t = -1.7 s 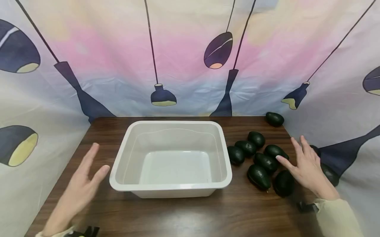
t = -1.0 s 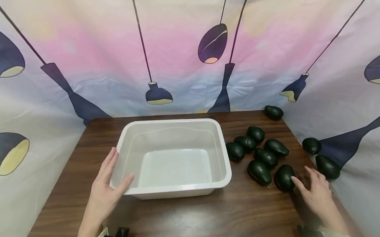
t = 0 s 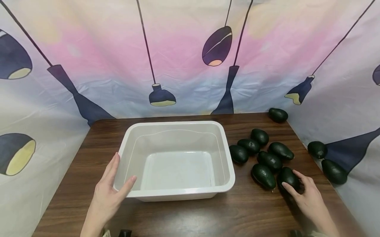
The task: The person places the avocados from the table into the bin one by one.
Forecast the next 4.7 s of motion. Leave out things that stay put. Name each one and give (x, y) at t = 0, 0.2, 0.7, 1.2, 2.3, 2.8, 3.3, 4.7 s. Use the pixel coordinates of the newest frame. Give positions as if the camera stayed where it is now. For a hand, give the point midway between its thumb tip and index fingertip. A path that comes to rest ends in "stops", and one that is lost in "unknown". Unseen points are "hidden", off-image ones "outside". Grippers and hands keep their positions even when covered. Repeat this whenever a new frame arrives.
dark green avocado: (288, 181) (288, 180) (290, 172) (271, 155) (220, 157) (216, 161) (213, 162) (196, 170)
right hand: (286, 177) (287, 177) (286, 169) (269, 154) (215, 159) (211, 163) (208, 164) (242, 142)

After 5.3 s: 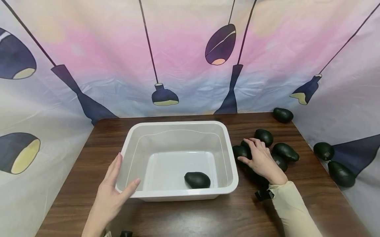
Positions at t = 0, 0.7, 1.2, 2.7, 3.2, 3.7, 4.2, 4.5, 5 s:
dark green avocado: (240, 154) (241, 155) (241, 155) (250, 136) (238, 145) (224, 157) (221, 162) (207, 171) (207, 171)
right hand: (237, 149) (236, 152) (236, 153) (246, 136) (235, 145) (221, 158) (215, 162) (217, 159) (231, 151)

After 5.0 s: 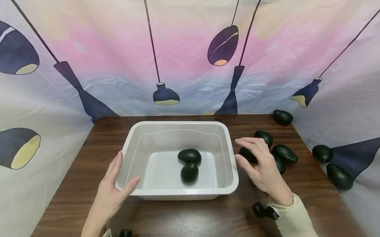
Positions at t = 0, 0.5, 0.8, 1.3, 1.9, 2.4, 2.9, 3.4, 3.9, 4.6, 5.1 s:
dark green avocado: (249, 154) (249, 154) (249, 154) (249, 154) (249, 149) (249, 149) (249, 150) (252, 144) (253, 133) (230, 138) (219, 144)
right hand: (232, 151) (239, 145) (242, 146) (244, 148) (244, 150) (246, 151) (247, 150) (250, 143) (251, 134) (229, 141) (216, 146)

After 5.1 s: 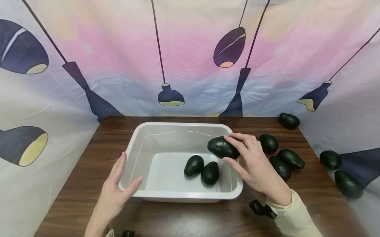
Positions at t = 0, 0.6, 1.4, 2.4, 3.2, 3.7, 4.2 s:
dark green avocado: (223, 148) (215, 153) (205, 158) stops
dark green avocado: (280, 168) (280, 168) (280, 168) (280, 168) (277, 166) (279, 160) (276, 150)
right hand: (220, 149) (211, 154) (254, 144) (276, 159) (272, 163) (274, 155) (271, 146)

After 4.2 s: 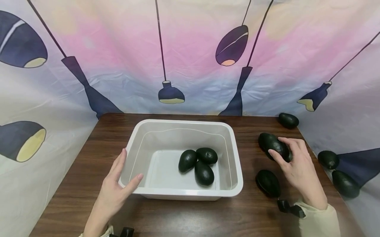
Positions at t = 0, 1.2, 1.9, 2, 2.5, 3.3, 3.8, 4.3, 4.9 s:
dark green avocado: (277, 149) (221, 146) (200, 180) stops
right hand: (271, 145) (215, 149) (230, 148) (236, 147) (283, 138) (292, 151) (285, 154) (282, 156) (285, 149)

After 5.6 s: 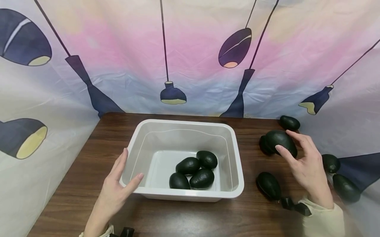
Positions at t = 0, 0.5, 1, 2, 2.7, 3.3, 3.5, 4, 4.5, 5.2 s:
dark green avocado: (281, 144) (253, 146) (218, 163) (208, 171) stops
dark green avocado: (268, 186) (268, 186) (268, 186) (268, 186) (269, 184) (269, 184) (271, 182) (272, 164) (256, 164) (212, 183)
right hand: (278, 140) (246, 145) (226, 151) (269, 177) (262, 178) (262, 177) (264, 173) (268, 160) (253, 162) (233, 166)

